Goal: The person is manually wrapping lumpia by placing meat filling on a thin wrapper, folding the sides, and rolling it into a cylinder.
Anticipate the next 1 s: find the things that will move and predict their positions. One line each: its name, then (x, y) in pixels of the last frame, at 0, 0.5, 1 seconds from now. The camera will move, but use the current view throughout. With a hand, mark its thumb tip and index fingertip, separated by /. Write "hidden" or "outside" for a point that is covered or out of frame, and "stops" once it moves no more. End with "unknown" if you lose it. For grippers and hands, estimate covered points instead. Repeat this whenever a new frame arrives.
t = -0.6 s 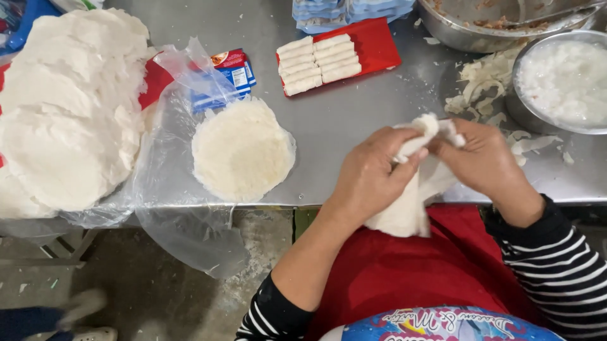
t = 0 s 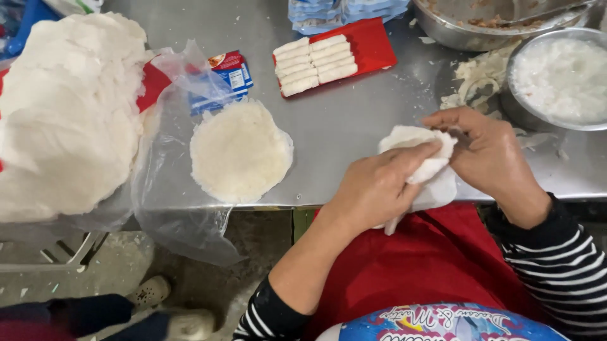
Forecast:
thin white lumpia wrapper: (417, 161) (418, 195) (273, 139)
thin white lumpia wrapper: (434, 188) (441, 162) (519, 145)
left hand: (420, 178)/(436, 144) (399, 161)/(400, 151) (232, 121)/(228, 110)
right hand: (440, 144)/(426, 122) (440, 130)/(433, 114) (585, 55)/(582, 40)

